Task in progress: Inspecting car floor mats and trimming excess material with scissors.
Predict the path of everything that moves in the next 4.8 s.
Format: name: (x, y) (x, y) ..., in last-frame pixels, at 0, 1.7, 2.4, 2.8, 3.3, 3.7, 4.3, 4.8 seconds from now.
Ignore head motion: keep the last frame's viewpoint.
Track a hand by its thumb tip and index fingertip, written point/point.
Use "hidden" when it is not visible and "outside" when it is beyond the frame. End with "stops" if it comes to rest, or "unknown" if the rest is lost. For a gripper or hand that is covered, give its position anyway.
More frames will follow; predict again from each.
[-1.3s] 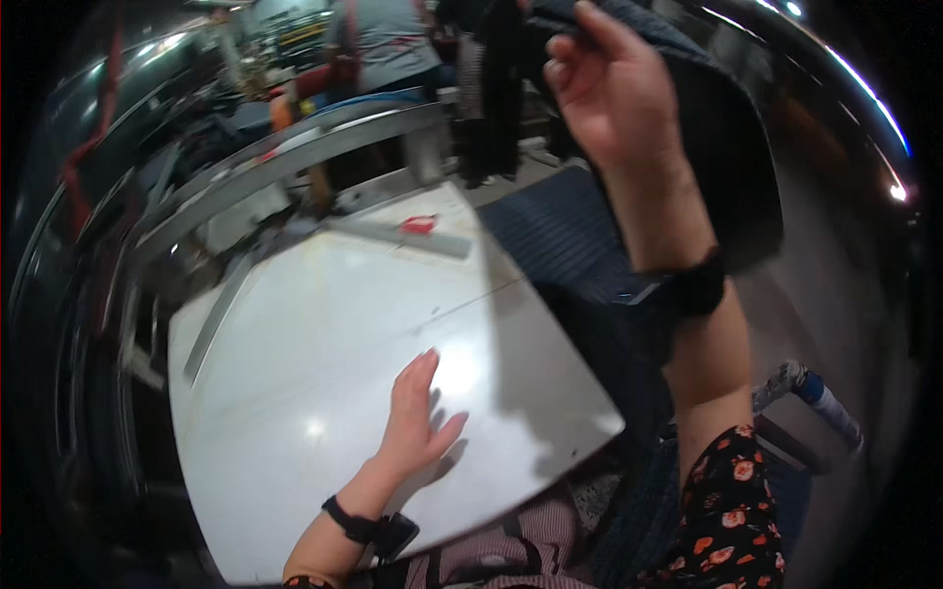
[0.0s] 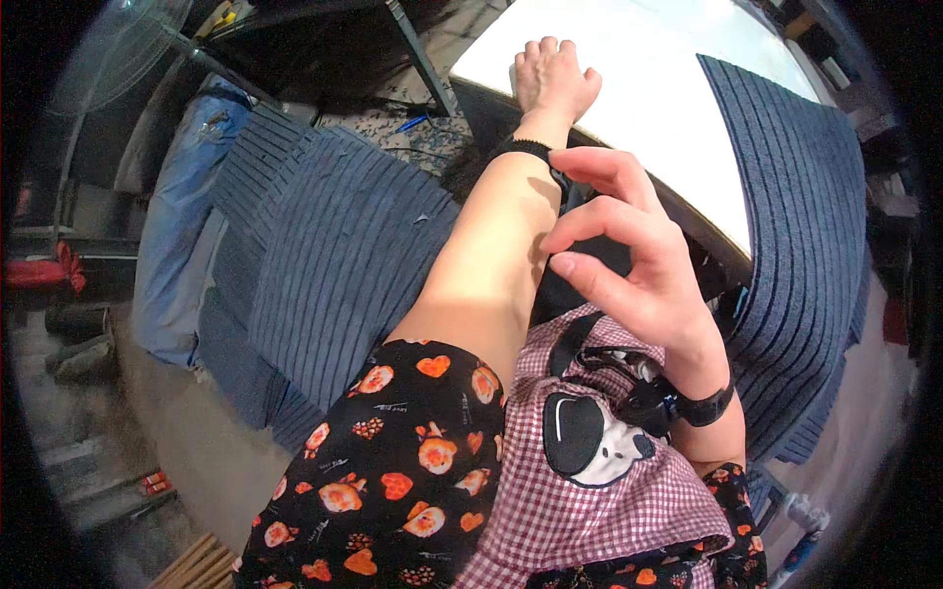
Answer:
right hand: (568, 266)/(563, 243) (580, 230)/(584, 221) (588, 216)/(589, 196) (546, 233)/(548, 216) (565, 228)/(575, 215) (594, 198)/(611, 191) (563, 221)/(567, 208) (569, 213)/(579, 204)

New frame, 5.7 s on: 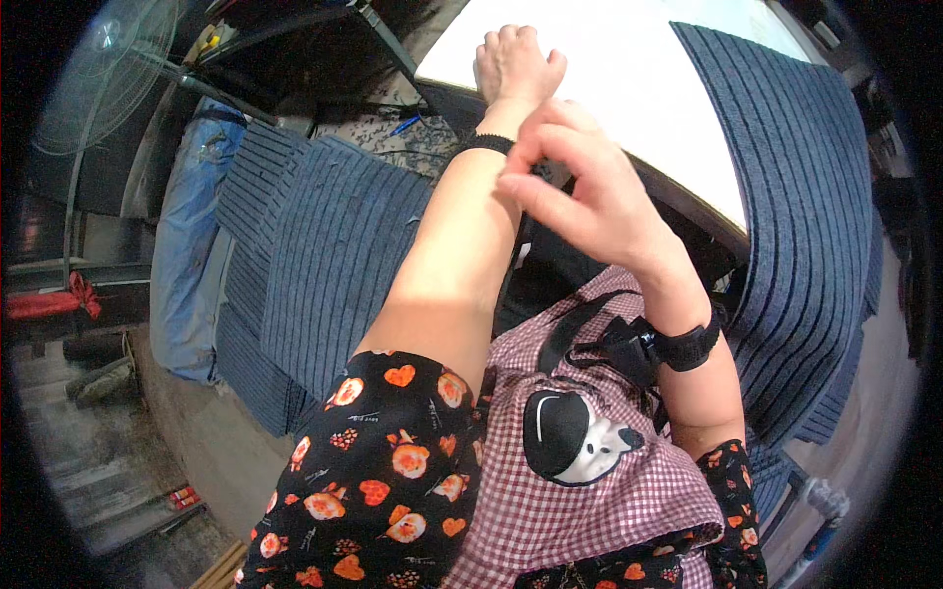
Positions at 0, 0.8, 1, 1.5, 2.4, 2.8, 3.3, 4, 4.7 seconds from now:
blue-gray striped floor mat with black rubber backing: (799, 194) (799, 194) (799, 194) (799, 194) (799, 194) (800, 225) (797, 147) (760, 175) (719, 109)
left hand: (553, 52)/(530, 39) (554, 54)/(530, 37) (555, 59)/(532, 45) (690, 88)/(671, 84) (703, 43)/(691, 44) (745, 90)/(734, 102) outside (556, 39)/(542, 10) (561, 49)/(524, 35)
right hand: (518, 179)/(537, 175) (496, 177)/(506, 165) (587, 136)/(603, 154) (776, 407)/(773, 407) (747, 462)/(746, 460) (775, 426)/(763, 432) (777, 433)/(769, 427) (801, 378)/(808, 388) (850, 322)/(856, 332)

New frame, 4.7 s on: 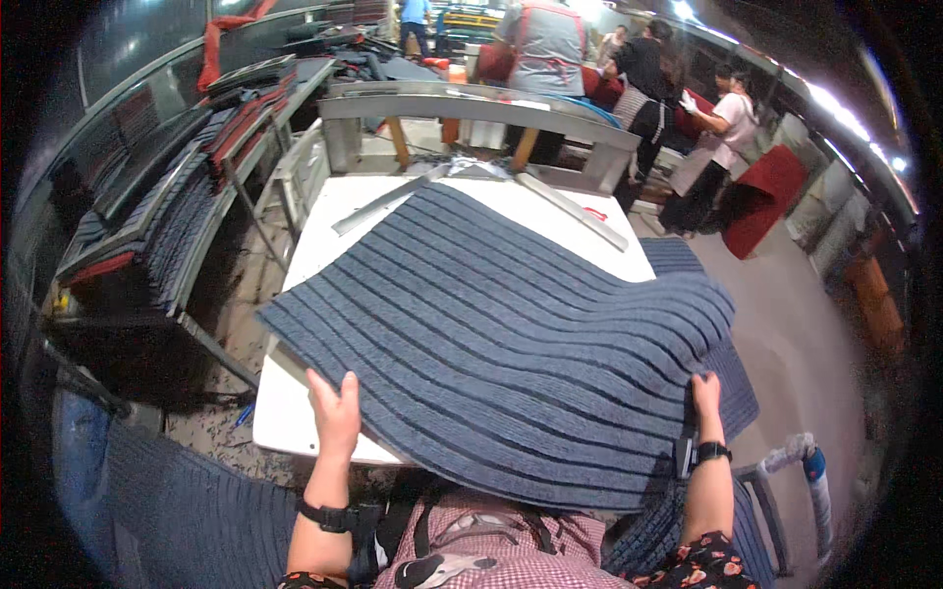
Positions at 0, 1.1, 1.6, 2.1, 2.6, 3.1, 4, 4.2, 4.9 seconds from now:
blue-gray striped floor mat with black rubber backing: (494, 339) (527, 327) (536, 320) (525, 308) (519, 314) (511, 309) (539, 321) (546, 325) (536, 324)
left hand: (350, 375)/(317, 361) (354, 294)/(342, 283) (353, 293)/(336, 268) (370, 288)/(369, 283) (379, 305)/(349, 279) (378, 290)/(349, 272) (368, 294)/(351, 274) (372, 297)/(355, 278) (380, 295)/(360, 276)
right hand: (694, 375)/(705, 370) (702, 399)/(713, 393) (590, 357)/(613, 329) (600, 354)/(618, 329) (599, 348)/(615, 325) (603, 351)/(617, 328) (651, 459)/(631, 459) (667, 442)/(649, 432) (714, 413)/(709, 406)

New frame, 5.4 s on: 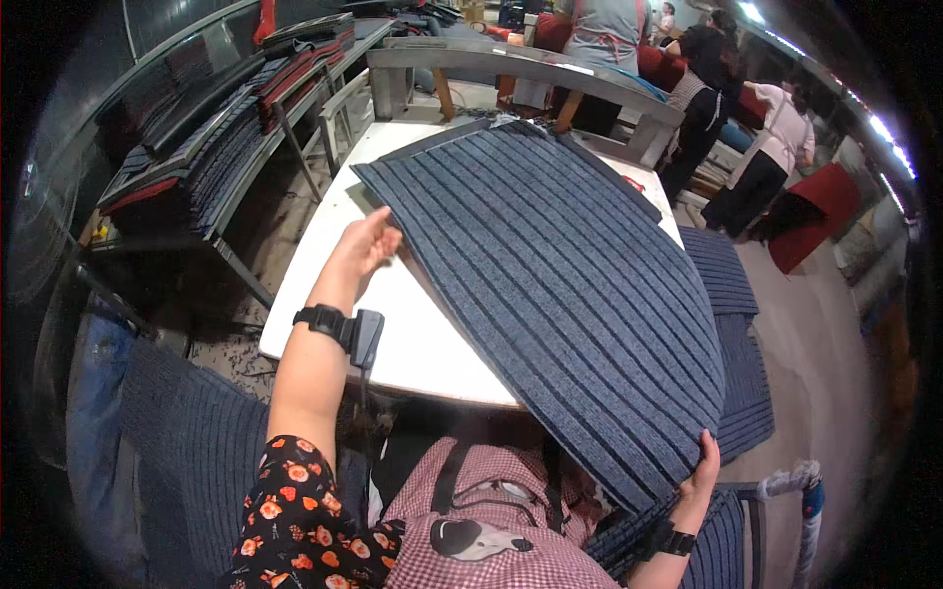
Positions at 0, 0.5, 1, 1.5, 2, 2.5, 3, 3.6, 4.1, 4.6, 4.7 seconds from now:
blue-gray striped floor mat with black rubber backing: (560, 280) (577, 284) (581, 286) (584, 284) (548, 279) (547, 275) (551, 281) (546, 293) (539, 293) (550, 279) (550, 281)
left hand: (386, 208)/(394, 225) (418, 238)/(414, 229) (406, 241)/(397, 222) (398, 231)/(396, 223) (391, 232)/(365, 215) (403, 229)/(377, 217) (400, 227)/(385, 221) (379, 223)/(394, 224) (384, 225)/(397, 224) (403, 238)/(394, 233) (405, 240)/(397, 234)

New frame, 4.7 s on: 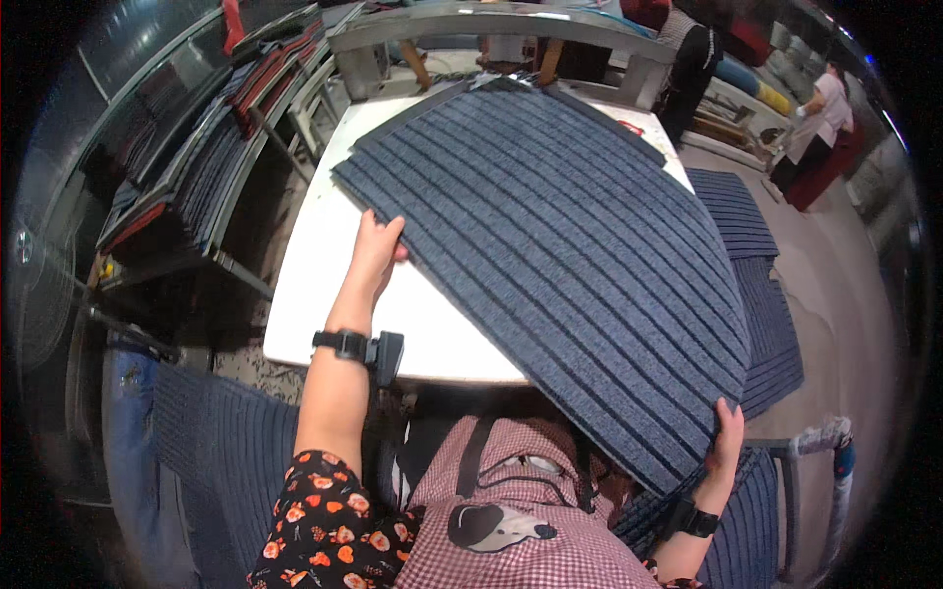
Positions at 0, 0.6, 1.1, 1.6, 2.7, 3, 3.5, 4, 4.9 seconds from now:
blue-gray striped floor mat with black rubber backing: (560, 243) (593, 248) (548, 219) (533, 230) (582, 238) (573, 244) (578, 243) (544, 222) (540, 221)
left hand: (402, 218)/(395, 213) (403, 236)/(385, 221) (396, 237)/(376, 226) (406, 240)/(408, 229) (429, 284)/(437, 256) (427, 307)/(430, 271) (374, 229)/(372, 226) (376, 221)/(364, 206) (377, 193)/(376, 212)
right hand: (723, 399)/(719, 390) (743, 333)/(744, 307) (541, 233)/(545, 225) (526, 230)/(528, 231) (746, 413)/(734, 380) (759, 401)/(737, 383) (759, 308)/(747, 269) (561, 241)/(551, 230) (650, 280)/(679, 258)

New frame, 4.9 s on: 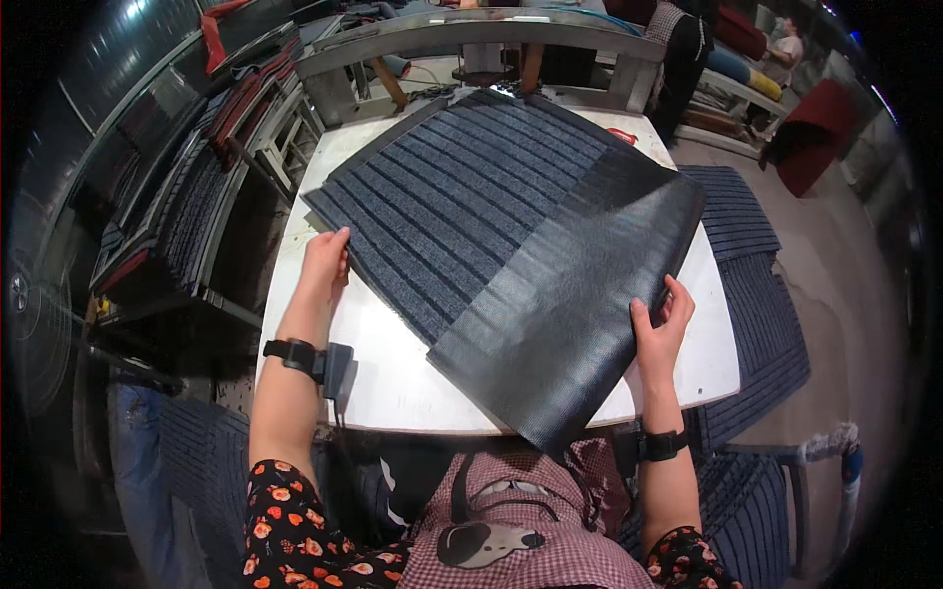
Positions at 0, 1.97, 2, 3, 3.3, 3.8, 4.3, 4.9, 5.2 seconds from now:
blue-gray striped floor mat with black rubber backing: (516, 250) (523, 274) (539, 276) (463, 304) (460, 301) (458, 303) (471, 247) (481, 247) (482, 245)
left hand: (345, 230)/(347, 250) (265, 187)/(256, 155) (265, 205)/(264, 168) (278, 377)/(296, 372) (276, 386)/(294, 383) (309, 427)/(308, 401) (407, 331)/(378, 307) (393, 347)/(369, 314) (389, 350)/(371, 320)
right hand: (638, 304)/(669, 278) (589, 426)/(577, 416) (547, 471)/(535, 458) (693, 325)/(704, 303) (652, 379)/(644, 380) (642, 339)/(620, 335) (611, 251)/(620, 233) stops

